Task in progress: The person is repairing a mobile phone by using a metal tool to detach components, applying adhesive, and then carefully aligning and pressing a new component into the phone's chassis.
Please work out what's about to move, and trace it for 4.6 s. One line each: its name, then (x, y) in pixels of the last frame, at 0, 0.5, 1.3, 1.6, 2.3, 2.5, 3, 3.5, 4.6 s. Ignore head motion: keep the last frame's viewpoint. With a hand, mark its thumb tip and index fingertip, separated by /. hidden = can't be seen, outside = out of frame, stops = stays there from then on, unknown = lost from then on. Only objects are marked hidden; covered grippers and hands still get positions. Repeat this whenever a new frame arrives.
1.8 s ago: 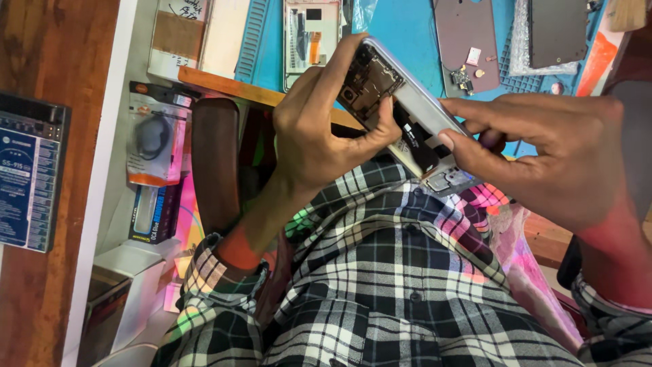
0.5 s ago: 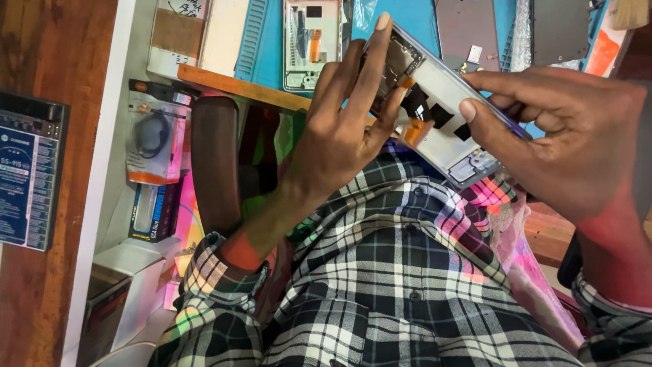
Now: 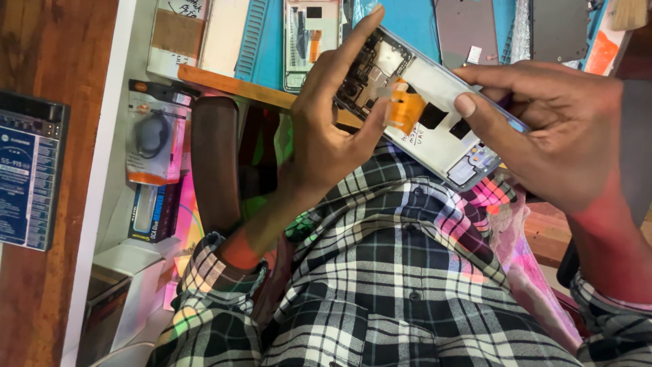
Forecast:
open lavender phone chassis: (428, 107) (428, 106) (426, 94) (431, 102) (423, 137) (426, 127) (416, 138) (421, 138) (421, 129)
black flex cable with orange ends: (405, 105) (434, 111) (434, 97) (437, 101) (423, 129) (422, 121) (413, 133) (417, 136) (411, 134)
left hand: (393, 98)/(370, 31) (417, 108)/(369, 23) (403, 106)/(368, 76) (404, 113)/(386, 86) (418, 137)/(393, 144) (414, 130)/(388, 141) (422, 128)/(423, 109) (415, 119)/(400, 134) (408, 108)/(383, 128)
right hand: (467, 103)/(466, 73) (464, 99)/(460, 66) (429, 100)/(507, 12) (446, 99)/(499, 5) (421, 113)/(429, 34) (430, 99)/(441, 28) (423, 104)/(414, 60) (424, 106)/(419, 68) (420, 112)/(422, 59)

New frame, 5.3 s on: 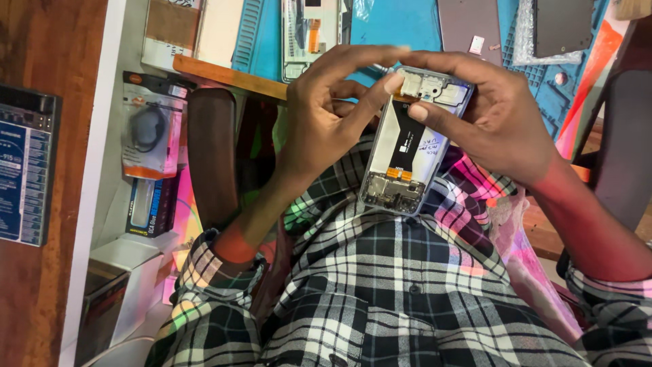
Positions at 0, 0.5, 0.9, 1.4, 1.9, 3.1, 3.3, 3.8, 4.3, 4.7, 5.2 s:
open lavender phone chassis: (416, 142) (416, 147) (417, 149) (419, 143) (415, 140) (417, 144) (420, 141) (422, 140) (421, 139) (425, 136) (426, 113)
black flex cable with orange ends: (407, 138) (408, 143) (409, 147) (410, 141) (406, 139) (409, 141) (411, 139) (413, 137) (412, 137) (417, 136) (409, 120)
left hand: (391, 88)/(393, 58) (394, 89)/(401, 71) (391, 91)/(392, 58) (390, 86)/(397, 60) (387, 87)/(393, 61) (396, 93)/(394, 54) (398, 93)/(394, 59) (395, 92)/(396, 69) (392, 97)/(394, 70) (401, 106)/(400, 69) (408, 95)/(401, 76)
right hand: (414, 110)/(406, 59) (415, 114)/(407, 62) (416, 120)/(403, 72) (416, 115)/(411, 67) (412, 119)/(409, 70) (415, 115)/(408, 67) (416, 115)/(410, 66) (421, 112)/(417, 63) (414, 111)/(410, 60) (427, 109)/(425, 58) (425, 100)/(437, 50)

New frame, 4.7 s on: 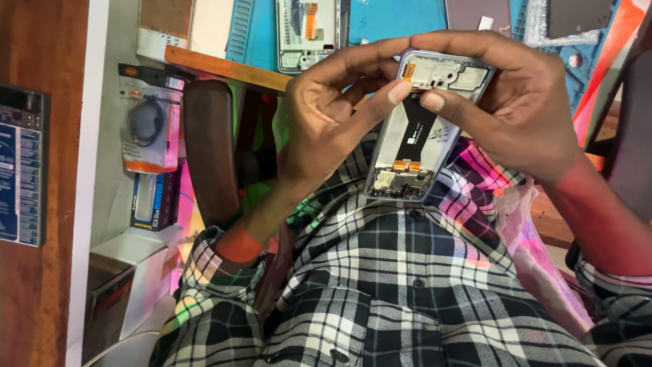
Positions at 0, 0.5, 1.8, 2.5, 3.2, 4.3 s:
open lavender phone chassis: (426, 126) (426, 102) (588, 124) (520, 36) (517, 61) (528, 76)
black flex cable with orange ends: (417, 126) (408, 110) hidden hidden (492, 67) hidden
left hand: (400, 95)/(397, 55) (406, 83)/(398, 62) (614, 105)/(615, 79) (532, 2)/outside outside (556, 47)/(566, 1)
right hand: (427, 98)/(424, 42) (426, 88)/(437, 33) (574, 138)/(619, 88) (525, 34)/outside (533, 36)/outside (573, 37)/(573, 7)

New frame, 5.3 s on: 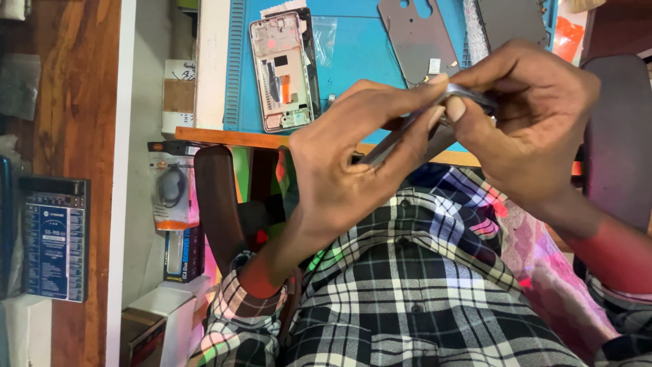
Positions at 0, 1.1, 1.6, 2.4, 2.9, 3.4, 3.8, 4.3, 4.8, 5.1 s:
open lavender phone chassis: (428, 131) (415, 147) (408, 151) (400, 151) (386, 138) (398, 122) (399, 127) (403, 131) (410, 131) (412, 131)
black flex cable with orange ends: hidden (414, 139) (405, 145) (397, 144) (384, 133) (390, 124) (392, 125) (395, 129) (401, 131) (403, 132)
left hand: (434, 119)/(428, 93) (417, 134)/(411, 67) (410, 127)/(409, 63) (404, 119)/(405, 66) (387, 111)/(387, 58) (384, 113)/(372, 65) (386, 107)/(373, 62) (388, 108)/(374, 59) (393, 115)/(375, 64) (396, 116)/(378, 66)
right hand: (453, 97)/(459, 81) (438, 91)/(436, 77) (441, 84)/(432, 85) (444, 73)/(423, 82) (430, 104)/(410, 71) (425, 109)/(412, 61) (423, 87)/(407, 55) (432, 89)/(412, 51) stops

